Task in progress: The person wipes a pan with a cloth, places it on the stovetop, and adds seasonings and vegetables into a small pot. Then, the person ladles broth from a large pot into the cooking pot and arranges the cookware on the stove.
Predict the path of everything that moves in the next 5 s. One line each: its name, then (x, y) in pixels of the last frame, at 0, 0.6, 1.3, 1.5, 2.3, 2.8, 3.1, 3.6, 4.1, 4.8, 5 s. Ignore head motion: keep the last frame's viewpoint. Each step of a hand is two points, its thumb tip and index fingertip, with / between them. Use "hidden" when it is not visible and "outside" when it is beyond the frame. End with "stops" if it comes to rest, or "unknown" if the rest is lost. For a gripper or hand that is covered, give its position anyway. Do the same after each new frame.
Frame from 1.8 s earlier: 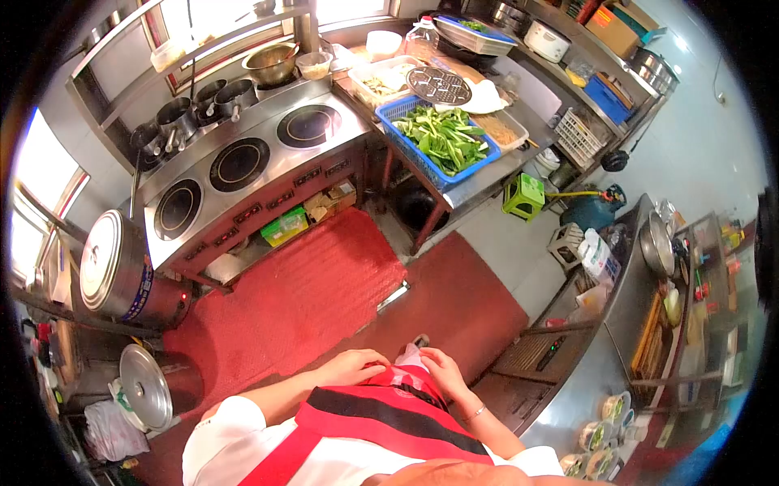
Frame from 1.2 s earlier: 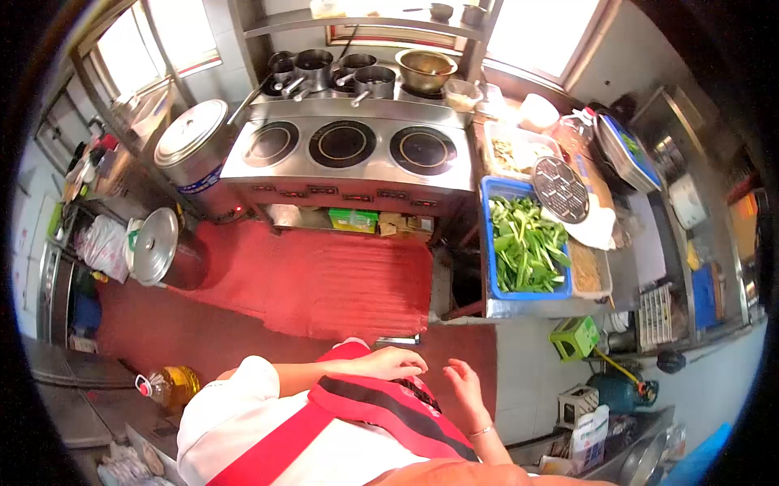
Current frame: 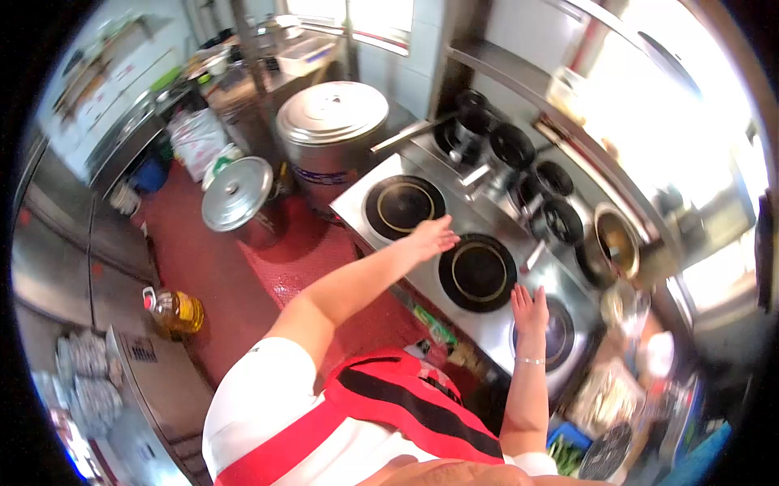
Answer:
left hand: (449, 216)/(450, 225) (472, 187)/(471, 192) (482, 159)/(481, 164) (500, 184)/(497, 191) (506, 180)/(509, 193) (464, 297)/(461, 301) (471, 323)/(486, 320) (485, 347)/(510, 347) (479, 342)/(499, 341) stops
right hand: (543, 287)/(533, 286) (531, 261)/(534, 260) (524, 224)/(532, 228) (518, 210)/(525, 207) (480, 373)/(482, 374) (432, 393)/(432, 393) (440, 385)/(441, 385) (488, 416)/(483, 416) (485, 405)/(487, 402) (494, 407)/(494, 402) (492, 415)/(492, 409)

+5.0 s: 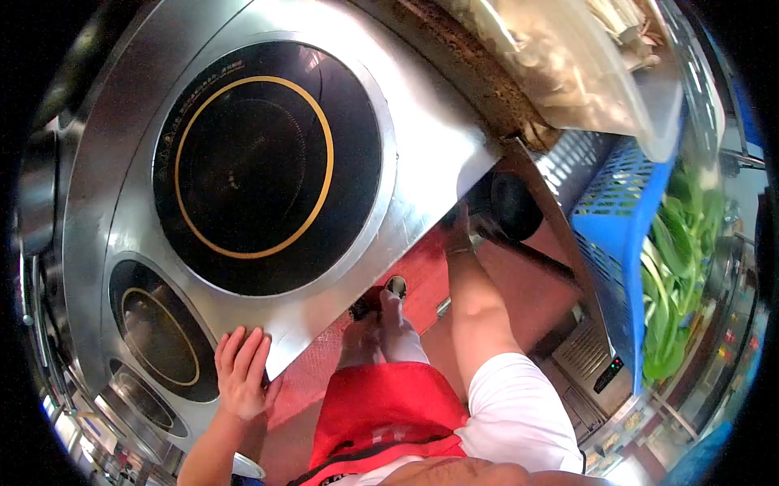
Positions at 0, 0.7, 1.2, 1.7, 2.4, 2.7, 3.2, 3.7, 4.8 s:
black frying pan: (506, 207) (467, 289) (479, 461) outside outside outside outside outside outside
left hand: (274, 372)/(265, 339) (284, 403)/(272, 381) (291, 409)/(286, 404) outside/(462, 475) outside outside outside outside outside
right hand: (463, 198)/(451, 192) (452, 353)/(455, 361) outside outside outside outside outside outside outside

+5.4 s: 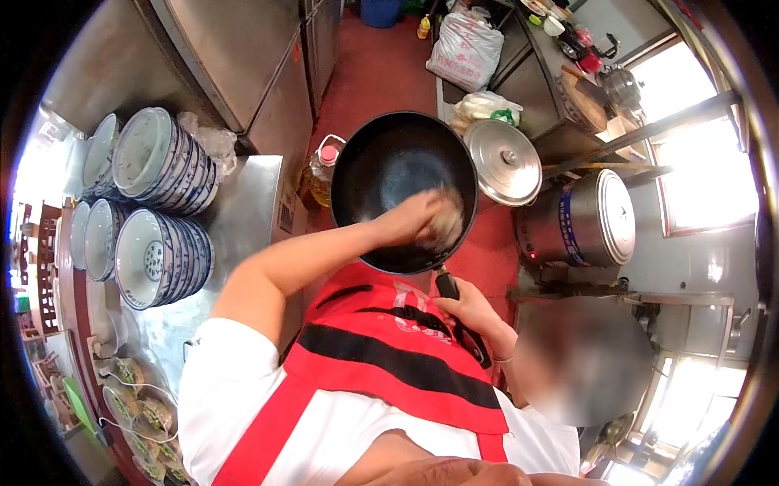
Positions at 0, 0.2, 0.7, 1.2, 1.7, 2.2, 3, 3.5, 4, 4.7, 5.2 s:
black frying pan: (404, 191) (415, 204) (414, 204) (431, 205) (427, 215) (420, 208) (370, 209) (414, 229) (453, 284) (568, 373) (603, 363)
beige wiping cloth: (443, 220) (376, 189) (468, 204) (451, 249) (405, 242) (437, 268) (368, 253) (262, 256) (243, 267) hidden hidden
left hand: (428, 223)/(444, 210) (372, 193)/(388, 187) (460, 216)/(474, 192) (454, 240)/(459, 236) (399, 242)/(412, 231) (448, 268)/(452, 259) (372, 247)/(364, 233) (262, 253)/(253, 246) (317, 266)/(311, 246) (553, 414)/(544, 421) (594, 387)/(592, 386)
right hand: (436, 301)/(444, 299) (448, 311)/(455, 309) (453, 316)/(459, 315) (467, 315)/(473, 313) (474, 319)/(477, 316) (466, 312)/(470, 309) (432, 301)/(438, 298) (431, 271)/(440, 274) (451, 310)/(454, 315) (551, 395)/(547, 399) (598, 369)/(592, 368)

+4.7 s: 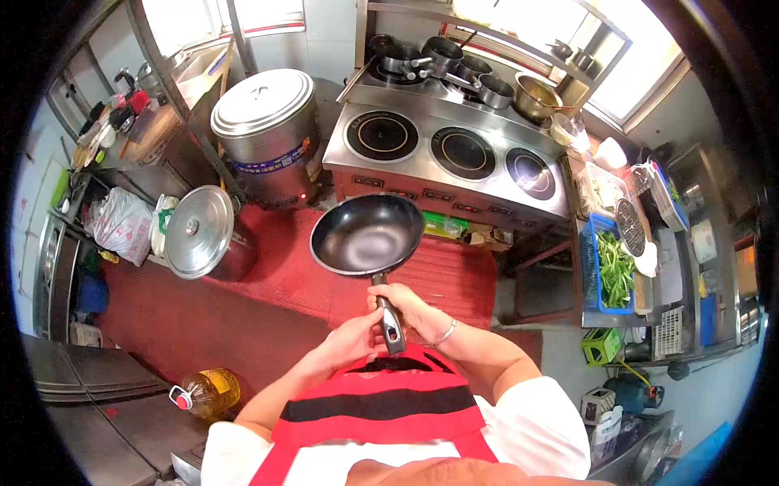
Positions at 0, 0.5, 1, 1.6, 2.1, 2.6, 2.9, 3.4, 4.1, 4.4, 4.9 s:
black frying pan: (366, 234) (396, 149) (393, 124) (386, 127) (389, 122) stops
small steel-handled saucepan: (494, 90) (494, 90) (494, 90) (494, 90) (494, 90) (494, 90) (495, 90) (491, 92) (494, 89) (496, 91) (507, 101)
ladle with red handle: (554, 107) (554, 107) (554, 107) (554, 107) (554, 107) (549, 98) (546, 91) (548, 99) (549, 101) (551, 96) (556, 95)
left hand: (381, 310)/(395, 319) (399, 189)/(397, 192) (377, 160)/(372, 160) (381, 155)/(373, 145) (477, 101)/(474, 93) (485, 84)/(479, 71) (480, 85)/(478, 75) (475, 85)/(470, 79) (490, 95)/(487, 100) (497, 103)/(493, 104) (506, 111)/(502, 112)
right hand: (370, 289)/(373, 296) (383, 171)/(378, 183) (457, 149)/(454, 151) (566, 119)/(565, 124) (568, 110)/(568, 115) (562, 97)/(560, 98) (557, 91)/(556, 93) (562, 94)/(560, 95) (567, 95)/(564, 97) (570, 92)/(567, 93) (574, 90)/(571, 91)

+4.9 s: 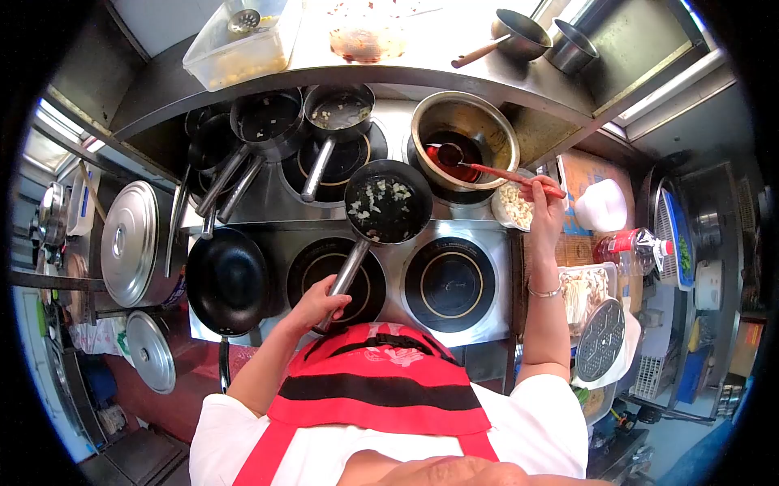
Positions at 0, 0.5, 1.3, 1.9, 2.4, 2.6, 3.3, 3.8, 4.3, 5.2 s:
small steel-handled saucepan: (387, 202) (411, 212) (426, 232) (438, 264) (451, 281) (455, 279) (448, 274) (447, 274) (448, 273) (449, 283)
ladle with red handle: (497, 173) (516, 188) (503, 259) (493, 180) (483, 178) stops
handful of leafy greens: hidden hidden hidden hidden hidden hidden hidden (560, 409) (599, 429) (454, 288)
left hand: (350, 300)/(348, 290) (369, 312)/(366, 303) (380, 343)/(377, 333) (392, 359)/(390, 349) (394, 342)/(392, 339) (401, 337)/(400, 333) (405, 331)/(402, 310) (404, 331)/(404, 309) (400, 331)/(403, 309) (393, 330)/(399, 307)
right hand: (540, 182)/(533, 181) (567, 210)/(559, 207) (571, 293)/(563, 287) (525, 203)/(523, 198) (565, 315)/(566, 308) (583, 371)/(582, 367) (586, 401)/(588, 399) (552, 412)/(558, 411) (592, 421)/(590, 420) (471, 297)/(483, 284)

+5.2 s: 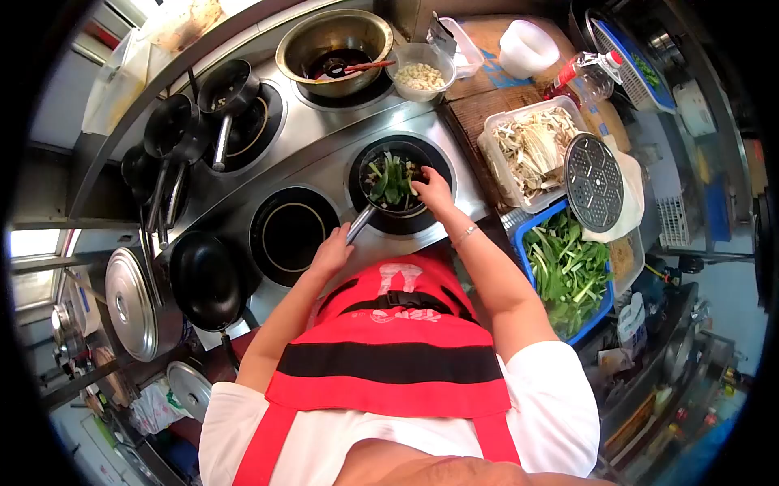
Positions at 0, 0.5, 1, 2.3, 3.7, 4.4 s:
leafy green stalk: hidden (566, 250) (546, 207) (391, 165) hidden hidden
handful of sliced mushrooms: hidden hidden hidden (496, 140) (396, 174) (401, 172)
right hand: (415, 182)/(424, 166) (562, 252)/(573, 245) (573, 216)/(573, 213) (506, 140)/(504, 133) (408, 149)/(400, 153) (551, 120)/(543, 119)

